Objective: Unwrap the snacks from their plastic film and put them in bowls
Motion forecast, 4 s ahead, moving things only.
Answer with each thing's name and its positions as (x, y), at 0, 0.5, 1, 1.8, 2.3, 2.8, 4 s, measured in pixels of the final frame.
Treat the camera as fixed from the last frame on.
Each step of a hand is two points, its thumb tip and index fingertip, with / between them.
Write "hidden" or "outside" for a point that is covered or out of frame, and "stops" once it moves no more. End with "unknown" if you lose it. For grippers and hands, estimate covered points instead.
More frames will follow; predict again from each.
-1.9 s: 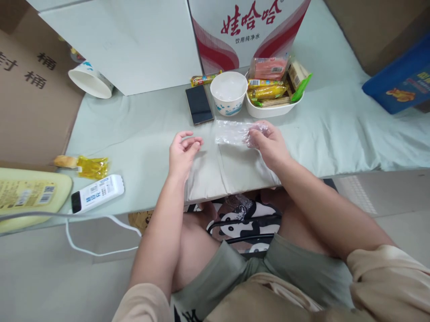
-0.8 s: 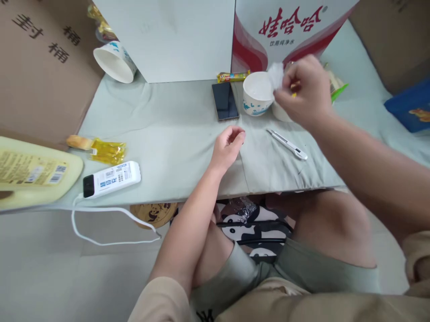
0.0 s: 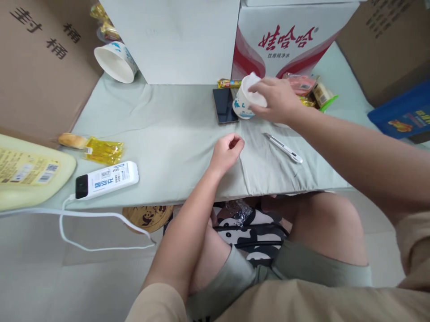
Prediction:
small clear plastic film: (253, 82) (246, 84) (251, 90) (258, 99) (258, 99) (263, 91) (367, 83)
white paper bowl with blue print: (248, 98) (234, 98) (227, 95) (258, 103) (258, 103) (262, 97) (362, 88)
white tub of snacks: (306, 97) (306, 97) (306, 97) (306, 97) (302, 104) (362, 86) (401, 11)
left hand: (242, 142)/(241, 147) (248, 139)/(247, 144) (240, 137)/(239, 142) (242, 139)/(240, 145) (242, 140)/(239, 142) (268, 110)/(266, 99) (323, 110)/(334, 81)
right hand: (248, 109)/(249, 100) (246, 110)/(242, 97) (219, 114)/(217, 100) (267, 113)/(263, 106) (294, 122)/(287, 123) (338, 114)/(334, 111) (332, 138)/(321, 129)

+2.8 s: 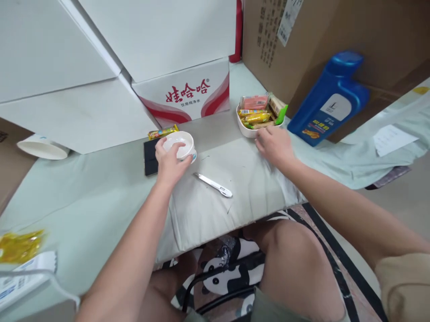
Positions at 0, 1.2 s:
small clear plastic film: (178, 143) (257, 117)
white paper bowl with blue print: (180, 148) (256, 121)
white tub of snacks: (259, 117) (245, 68)
left hand: (189, 157)/(185, 147) (234, 146)/(233, 120)
right hand: (257, 141)/(255, 138) (259, 165)/(250, 156)

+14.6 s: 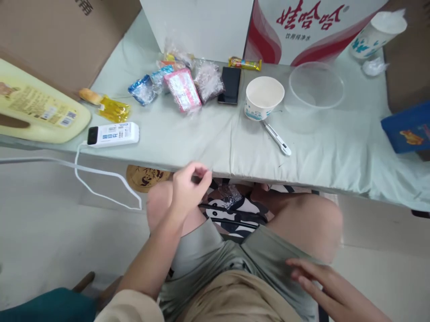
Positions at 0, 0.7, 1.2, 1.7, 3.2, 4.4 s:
pink snack packets: (183, 90) (191, 106) (239, 129) (244, 129) (230, 114) (250, 127)
large clear plastic film: (183, 89) (191, 106) (239, 129) (244, 129) (231, 114) (251, 129)
left hand: (206, 170)/(206, 176) (196, 113)/(195, 117) (237, 135)/(236, 126) (239, 135)/(238, 125) (222, 121)/(212, 114) (241, 135)/(229, 120)
right hand: (298, 275)/(283, 265) (229, 150)/(222, 153) (244, 140)/(243, 144) (245, 135)/(251, 141) (278, 145)/(281, 142) (279, 143)/(277, 125)

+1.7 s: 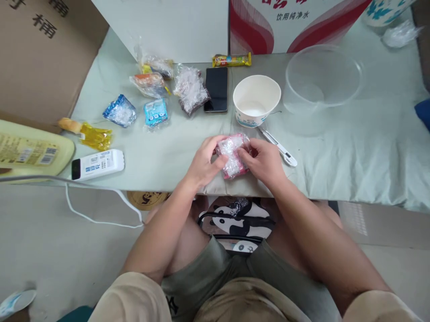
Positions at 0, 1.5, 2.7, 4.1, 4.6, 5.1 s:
white utility knife: (279, 147) (285, 148) (285, 147) (296, 164) stops
pink snack packets: (233, 156) (217, 133) (240, 152) (242, 162) (245, 160) (259, 145)
large clear plastic film: (232, 156) (218, 133) (242, 154) (236, 175) (239, 170) (234, 171)
left hand: (231, 157)/(230, 139) (212, 137)/(199, 130) (234, 154)/(219, 136) (220, 161)/(211, 143) (226, 172)/(226, 135) (221, 163)/(224, 131)
right hand: (240, 151)/(248, 158) (282, 156)/(284, 153) (283, 156)/(277, 133) (256, 205)/(250, 208) (248, 174)/(243, 148) (260, 160)/(264, 131)

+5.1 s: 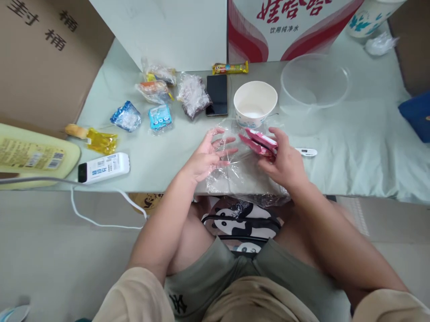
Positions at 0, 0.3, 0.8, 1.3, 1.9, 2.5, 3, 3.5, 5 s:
pink snack packets: (259, 144) (250, 152) (333, 63) (298, 96) (304, 98) stops
large clear plastic film: (239, 167) (238, 169) (239, 169) (240, 167) (225, 160) (228, 166) (224, 164) (221, 161) (240, 153)
left hand: (224, 161)/(226, 132) (227, 167)/(233, 137) (219, 161)/(228, 142) (218, 159)/(224, 141) (199, 152)/(193, 128) (206, 161)/(207, 147) (195, 157)/(195, 155) (184, 131)/(182, 134) (232, 142)/(228, 124)
right hand: (261, 159)/(263, 131) (252, 163)/(246, 146) (339, 73)/(337, 45) (297, 82)/(301, 83) (251, 172)/(241, 153) (256, 163)/(253, 146) (262, 157)/(259, 159) (258, 159)/(264, 138) (254, 148)/(256, 151)

